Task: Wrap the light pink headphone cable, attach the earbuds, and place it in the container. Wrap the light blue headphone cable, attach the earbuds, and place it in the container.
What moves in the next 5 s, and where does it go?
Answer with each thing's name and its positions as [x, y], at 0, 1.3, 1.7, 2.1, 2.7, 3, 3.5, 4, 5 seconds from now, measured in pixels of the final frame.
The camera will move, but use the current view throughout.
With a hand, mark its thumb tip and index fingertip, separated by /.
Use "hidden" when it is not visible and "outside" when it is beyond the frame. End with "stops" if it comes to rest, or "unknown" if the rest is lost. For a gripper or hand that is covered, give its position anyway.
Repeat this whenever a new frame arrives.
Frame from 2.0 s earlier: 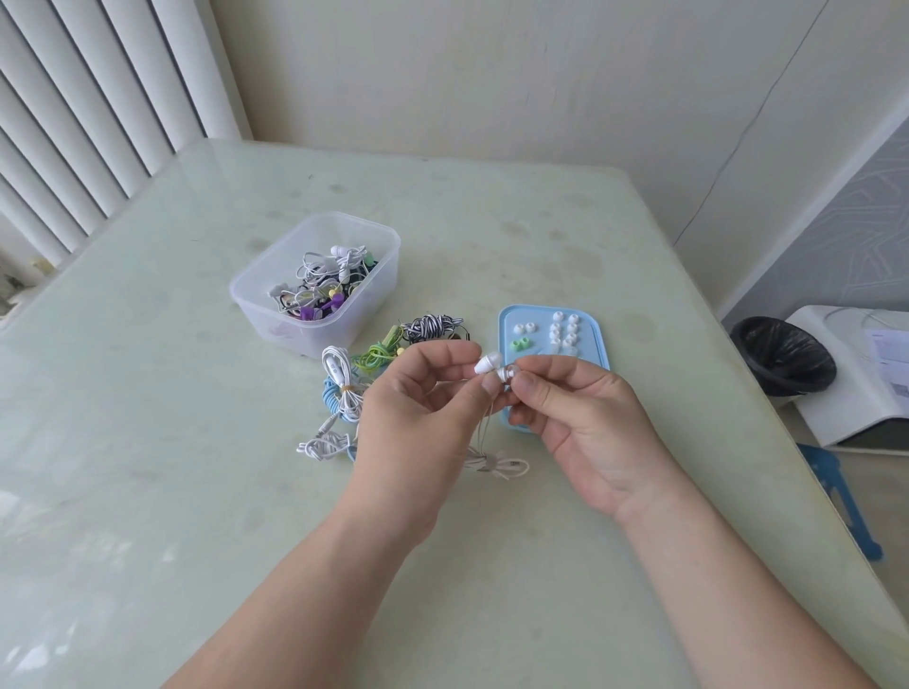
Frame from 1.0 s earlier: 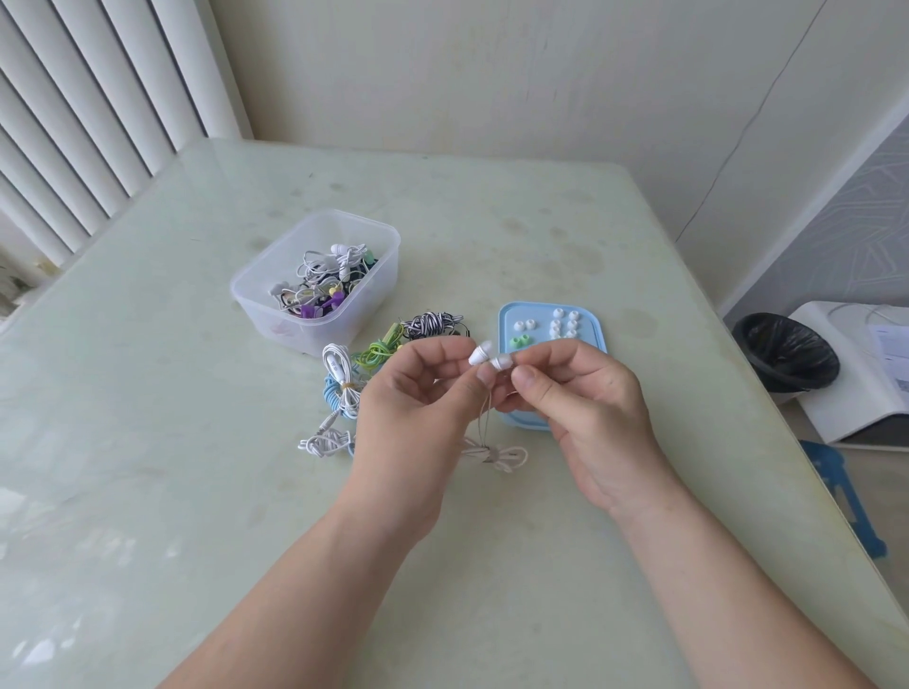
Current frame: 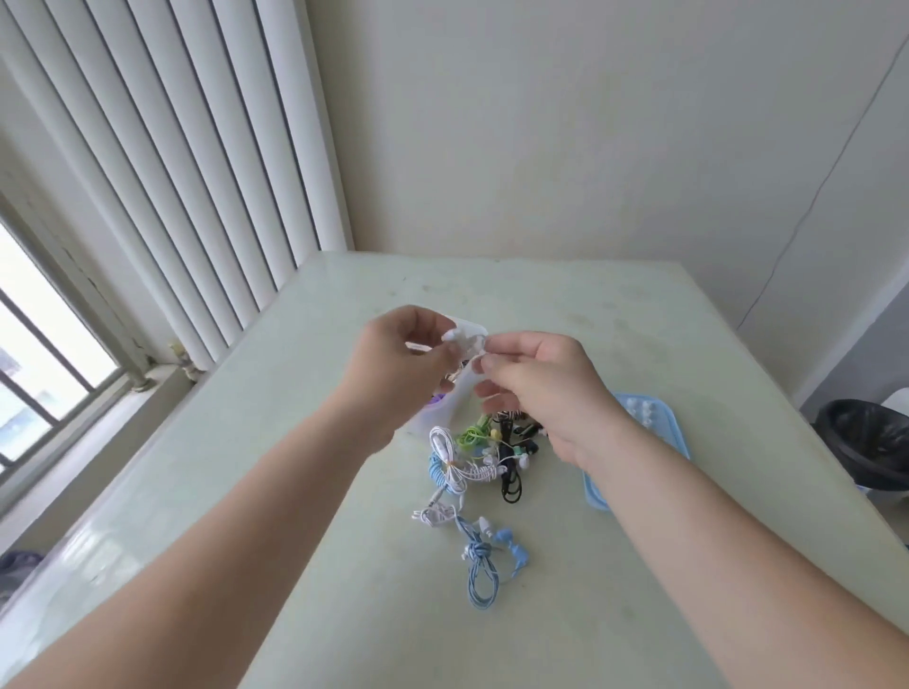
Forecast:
light pink earphones: [460, 364] [397, 385] stops
light blue earphones: [486, 563] [512, 540] [558, 464] [591, 505] [608, 493] [609, 488] [626, 485] [638, 484] [598, 486]
left hand: [463, 342]/[454, 343] [504, 540]/[507, 539] [561, 487]/[595, 447] [636, 494]/[618, 500] [621, 476]/[629, 474] [606, 460]/[607, 459] [617, 468]/[624, 450] [639, 476]/[645, 467] [602, 454]/[603, 447]
right hand: [485, 367]/[482, 351] [532, 590]/[520, 504] [614, 491]/[591, 469] [650, 483]/[632, 488] [656, 501]/[636, 470] [661, 484]/[639, 465] [673, 498]/[654, 482] [657, 497]/[666, 490] [640, 450]/[635, 439]

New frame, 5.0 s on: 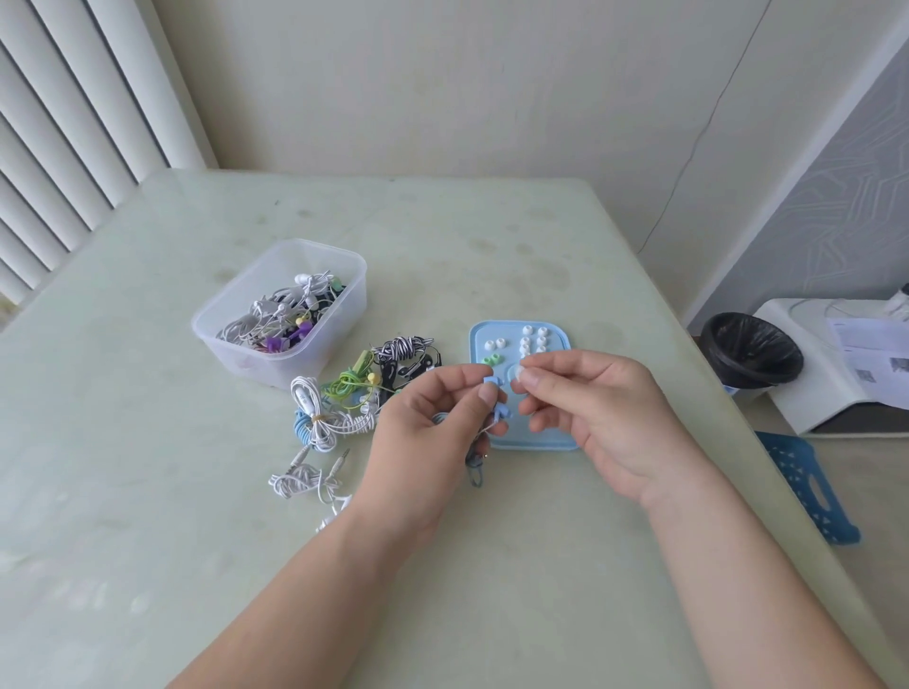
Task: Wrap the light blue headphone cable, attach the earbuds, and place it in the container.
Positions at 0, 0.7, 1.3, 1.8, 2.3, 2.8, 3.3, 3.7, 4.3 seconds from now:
white silicone ear tip: [517, 374] [507, 383] [505, 383] [497, 386] [498, 386] [496, 387] [500, 386] [492, 381] [484, 378]
right hand: [526, 384]/[522, 371] [518, 398]/[505, 383] [510, 398]/[510, 386] [503, 398]/[503, 392] [503, 398]/[505, 396] [498, 404]/[502, 401] [507, 397]/[515, 392] [506, 401]/[500, 381] [504, 406]/[488, 380]

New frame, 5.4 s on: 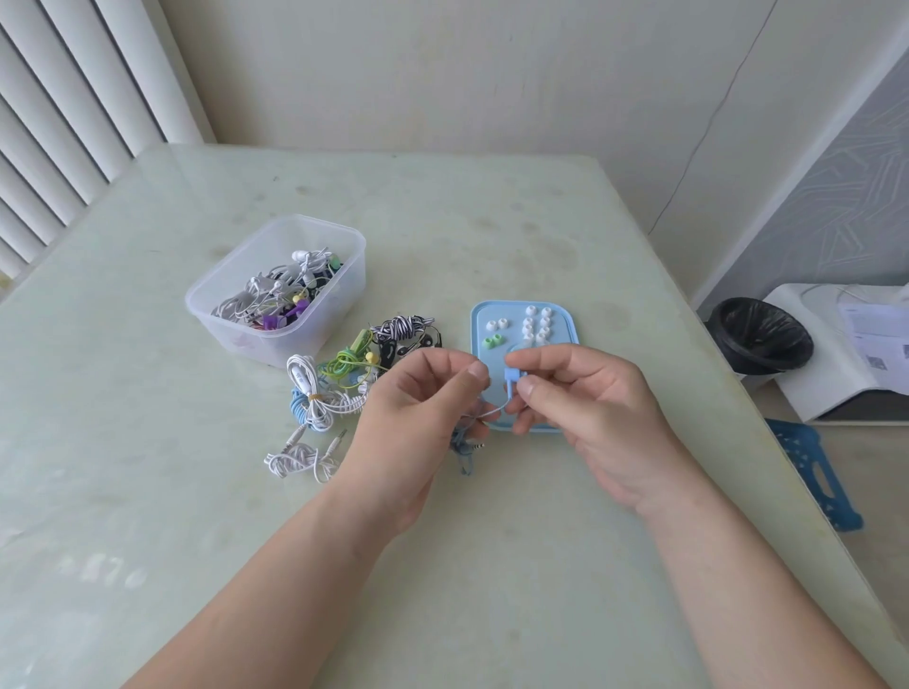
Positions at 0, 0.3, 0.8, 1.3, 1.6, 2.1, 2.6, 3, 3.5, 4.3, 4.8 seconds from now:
white silicone ear tip: hidden hidden [559, 355] [556, 346] [506, 370] [503, 370] [493, 365] [505, 369] [503, 375] [509, 369] [501, 371]
left hand: [478, 374]/[478, 377] [496, 383]/[514, 379] [494, 386]/[498, 391] [491, 386]/[491, 385] [490, 383]/[489, 377] stops
right hand: [527, 387]/[513, 365] [520, 387]/[518, 377] [583, 357]/[574, 347] [567, 351]/[562, 351] [514, 378]/[512, 367] [513, 381]/[506, 374] [506, 380]/[503, 369] [511, 377]/[516, 373] [510, 385]/[512, 381] [520, 378]/[507, 374] [512, 379]/[504, 371]

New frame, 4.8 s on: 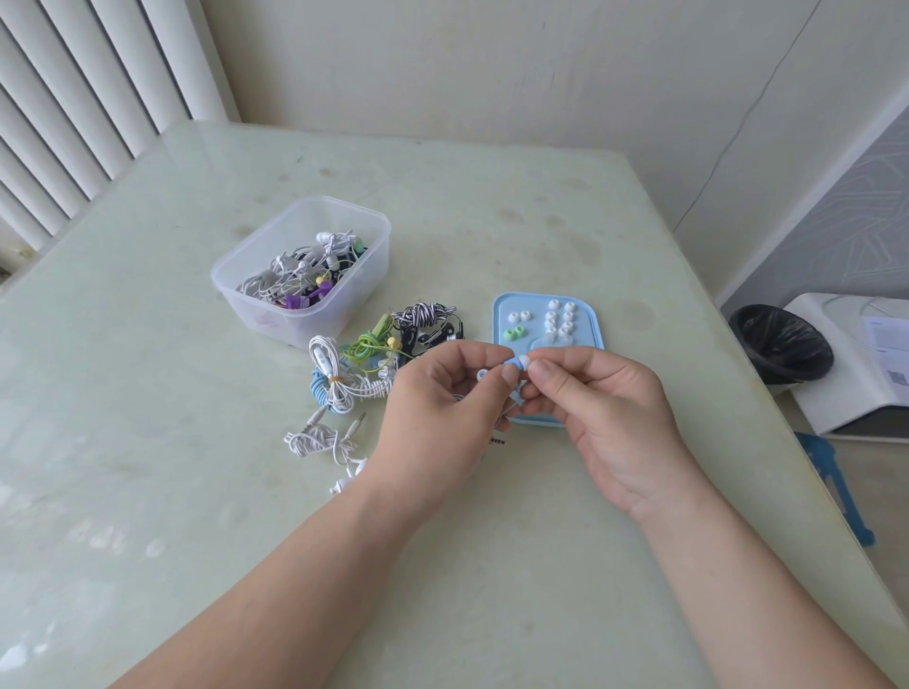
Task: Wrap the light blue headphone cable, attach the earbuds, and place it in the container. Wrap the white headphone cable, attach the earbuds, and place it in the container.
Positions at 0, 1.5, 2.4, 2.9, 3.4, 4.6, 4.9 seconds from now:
light blue earphones: [507, 401] [503, 403] [452, 392] [405, 379] [306, 296] [319, 265] [285, 254]
white silicone ear tip: [483, 375] [482, 375] [436, 336] [380, 328] hidden hidden hidden
white silicone ear tip: [524, 362] [520, 363] [489, 323] [441, 322] [345, 239] hidden hidden
left hand: [512, 368]/[511, 368] [510, 371]/[511, 374] [468, 336]/[478, 340] [417, 336]/[425, 339] [330, 252]/[331, 265] [274, 260]/[302, 263] [327, 343]/[347, 357]
right hand: [536, 371]/[528, 363] [533, 372]/[528, 372] [509, 334]/[493, 326] [452, 336]/[450, 329] [371, 258]/[365, 233] [394, 269]/[382, 272] [377, 363]/[389, 379]

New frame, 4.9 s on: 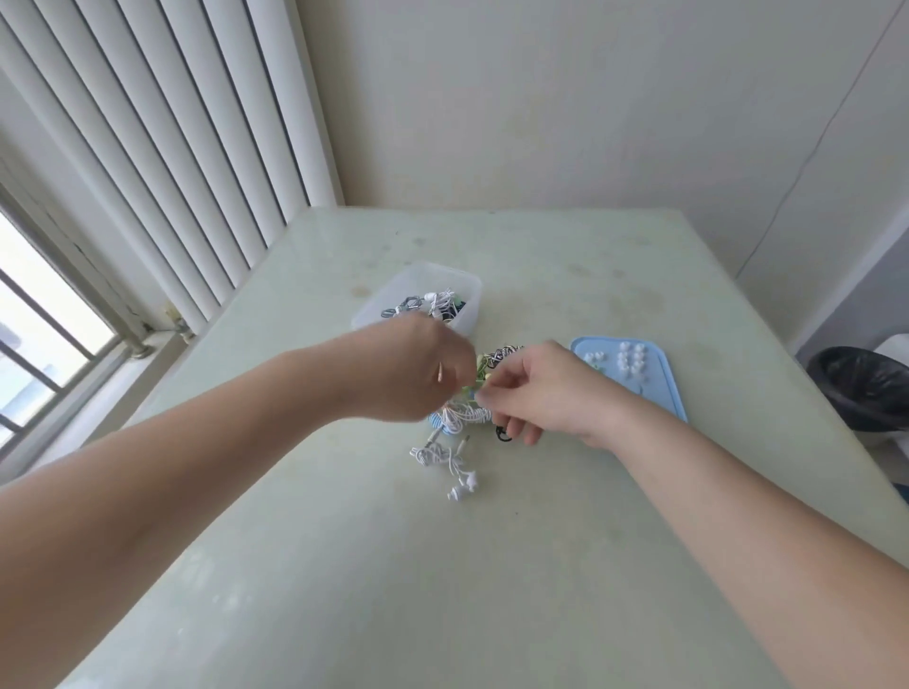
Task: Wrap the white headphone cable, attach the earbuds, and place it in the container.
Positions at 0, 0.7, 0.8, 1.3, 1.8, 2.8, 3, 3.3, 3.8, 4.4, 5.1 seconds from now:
white earphones: [442, 460] [528, 416] [534, 404] [557, 421] [581, 423] [580, 474] [583, 464] [589, 447] [590, 425] [579, 424] [578, 426]
white silicone ear tip: hidden hidden hidden hidden hidden hidden hidden hidden [641, 373] [624, 369] [597, 387]
left hand: [449, 376]/[463, 387] [502, 404]/[535, 412] [519, 383]/[545, 404] [569, 387]/[575, 412] [584, 425]/[615, 410] [590, 439]/[571, 401] [589, 426]/[594, 405] [594, 416]/[597, 407] [590, 394]/[592, 396] [578, 396]/[579, 387] [580, 395]/[581, 391]
right hand: [483, 393]/[492, 407] [516, 431]/[509, 419] [552, 405]/[530, 410] [590, 419]/[581, 391] [595, 423]/[589, 416] [596, 440]/[592, 446] [603, 435]/[606, 430] [615, 435]/[606, 430] [645, 376]/[644, 377] [631, 370]/[628, 363] [607, 399]/[601, 387]

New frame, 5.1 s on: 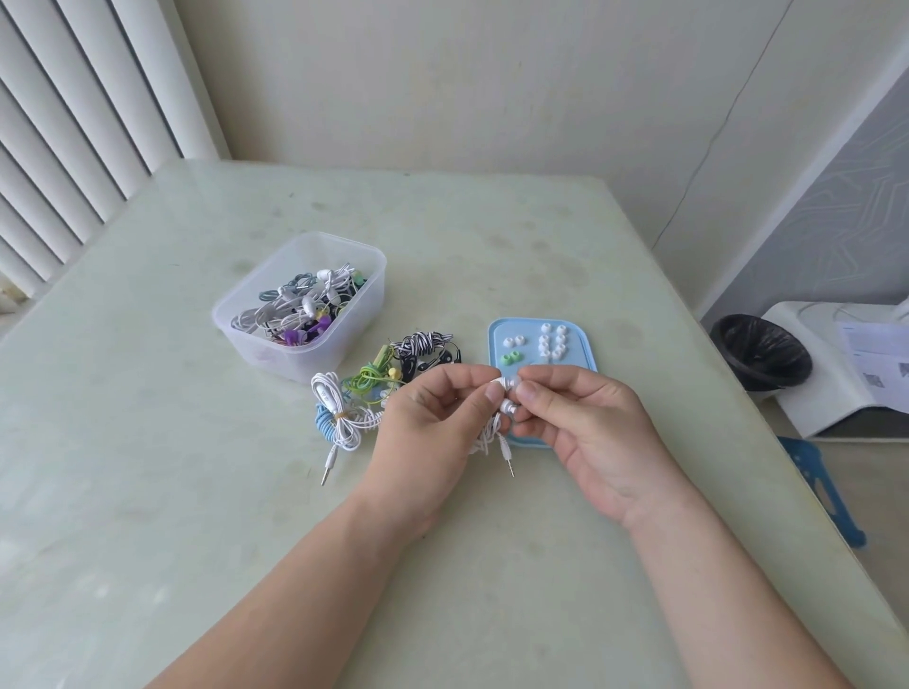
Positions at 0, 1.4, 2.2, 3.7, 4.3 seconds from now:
white earphones: [491, 429] [491, 428] [493, 426] [485, 426] [471, 402]
white silicone ear tip: [544, 352] [545, 357] [510, 382] [496, 380] [471, 354]
left hand: [495, 391]/[496, 386] [496, 398]/[486, 373] [494, 398]/[483, 369] [485, 396]/[471, 372] [459, 371]/[449, 348]
right hand: [523, 395]/[517, 381] [550, 361]/[552, 368] [523, 381]/[511, 377] [512, 392]/[502, 382] [466, 427]/[464, 383]

